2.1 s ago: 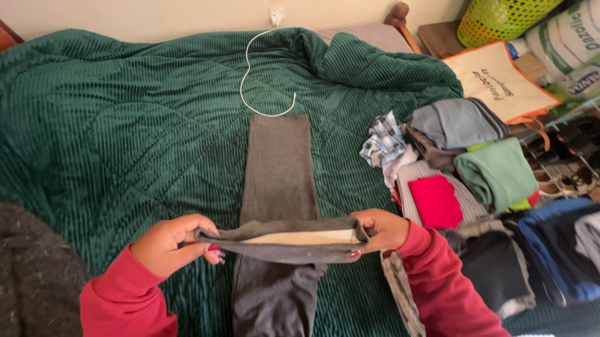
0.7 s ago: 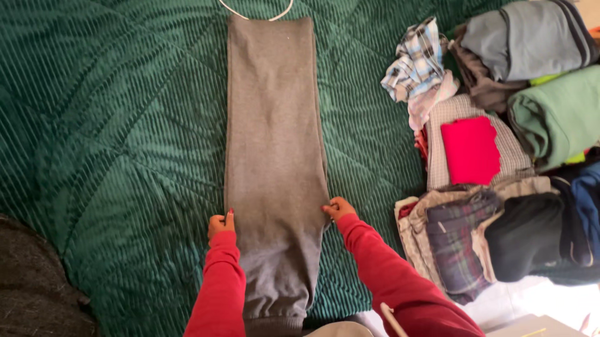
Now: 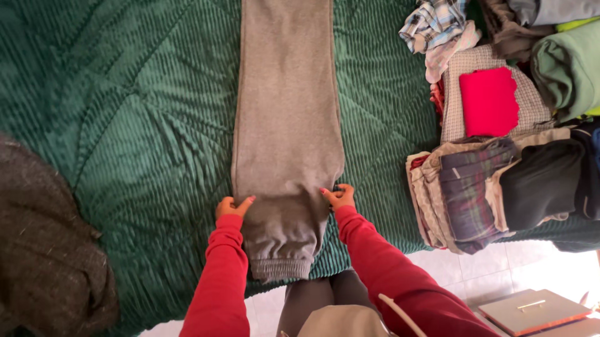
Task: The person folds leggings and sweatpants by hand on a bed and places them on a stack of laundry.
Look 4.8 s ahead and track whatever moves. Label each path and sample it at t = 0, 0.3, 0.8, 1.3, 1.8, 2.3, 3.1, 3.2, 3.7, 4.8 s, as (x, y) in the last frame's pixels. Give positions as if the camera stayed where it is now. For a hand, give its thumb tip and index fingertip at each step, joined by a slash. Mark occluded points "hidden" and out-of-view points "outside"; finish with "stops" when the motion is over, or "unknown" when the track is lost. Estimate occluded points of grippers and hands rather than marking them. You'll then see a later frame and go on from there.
gray sweatpants: (286, 140) (288, 150) (275, 148) (281, 158) (300, 144) (291, 114) (281, 91) (282, 96) (284, 98) (285, 73)
left hand: (254, 200)/(234, 201) (264, 238)/(247, 233) (262, 241)/(244, 244) (253, 253)/(255, 251) (236, 217)/(230, 198) (234, 222)/(248, 208) (227, 137)/(229, 136) (234, 142)/(222, 138) (251, 168)/(236, 166) (277, 131)/(270, 107)
right hand: (321, 191)/(338, 186) (304, 235)/(315, 229) (318, 241)/(326, 225) (313, 257)/(286, 244) (317, 241)/(301, 225) (312, 139)/(279, 147) (313, 156)/(298, 165) (324, 154)/(310, 162) (310, 166)/(311, 162) (285, 135)/(285, 115)

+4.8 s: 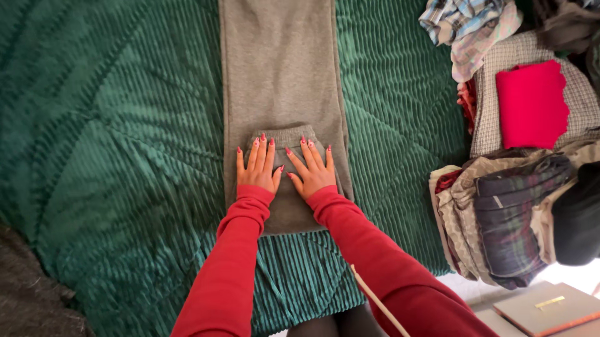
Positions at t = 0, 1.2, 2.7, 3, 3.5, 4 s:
gray sweatpants: (284, 122) (284, 122) (273, 223) (270, 193) (276, 168) (267, 161)
left hand: (280, 169)/(271, 143) (275, 190)/(254, 171) (265, 324)/(265, 307) (251, 250)/(250, 245) (280, 195)/(262, 170) (279, 187)/(264, 163)
right hand: (290, 174)/(289, 151) (299, 169)/(294, 146) (271, 259)/(253, 248) (277, 203)/(264, 206) (323, 163)/(316, 158) (306, 182)/(302, 169)

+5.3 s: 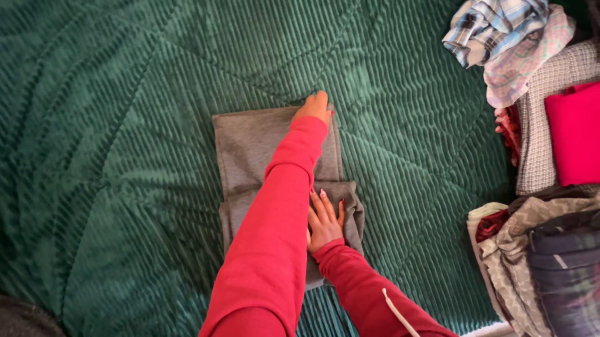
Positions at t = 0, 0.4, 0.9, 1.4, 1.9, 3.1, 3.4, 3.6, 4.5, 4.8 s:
gray sweatpants: (279, 192) (287, 194) (283, 201) (285, 256) (294, 264) (295, 265) (294, 265) (298, 272) (430, 275) (423, 287)
left hand: (330, 111)/(322, 102) (308, 98)/(295, 93) (300, 134)/(292, 121) (298, 270)/(312, 253) (255, 239)/(235, 231) (269, 304)/(262, 301) (280, 282)/(278, 271) (284, 291)/(270, 277) (479, 278)/(475, 253) (488, 284)/(476, 257)
right hand: (301, 225)/(304, 201) (300, 226)/(302, 202) (297, 227)/(297, 203) (313, 240)/(309, 226) (328, 234)/(336, 231) (294, 310)/(288, 271) (283, 262)/(280, 240) (280, 264)/(275, 238) (435, 245)/(418, 235) (432, 243)/(413, 234)

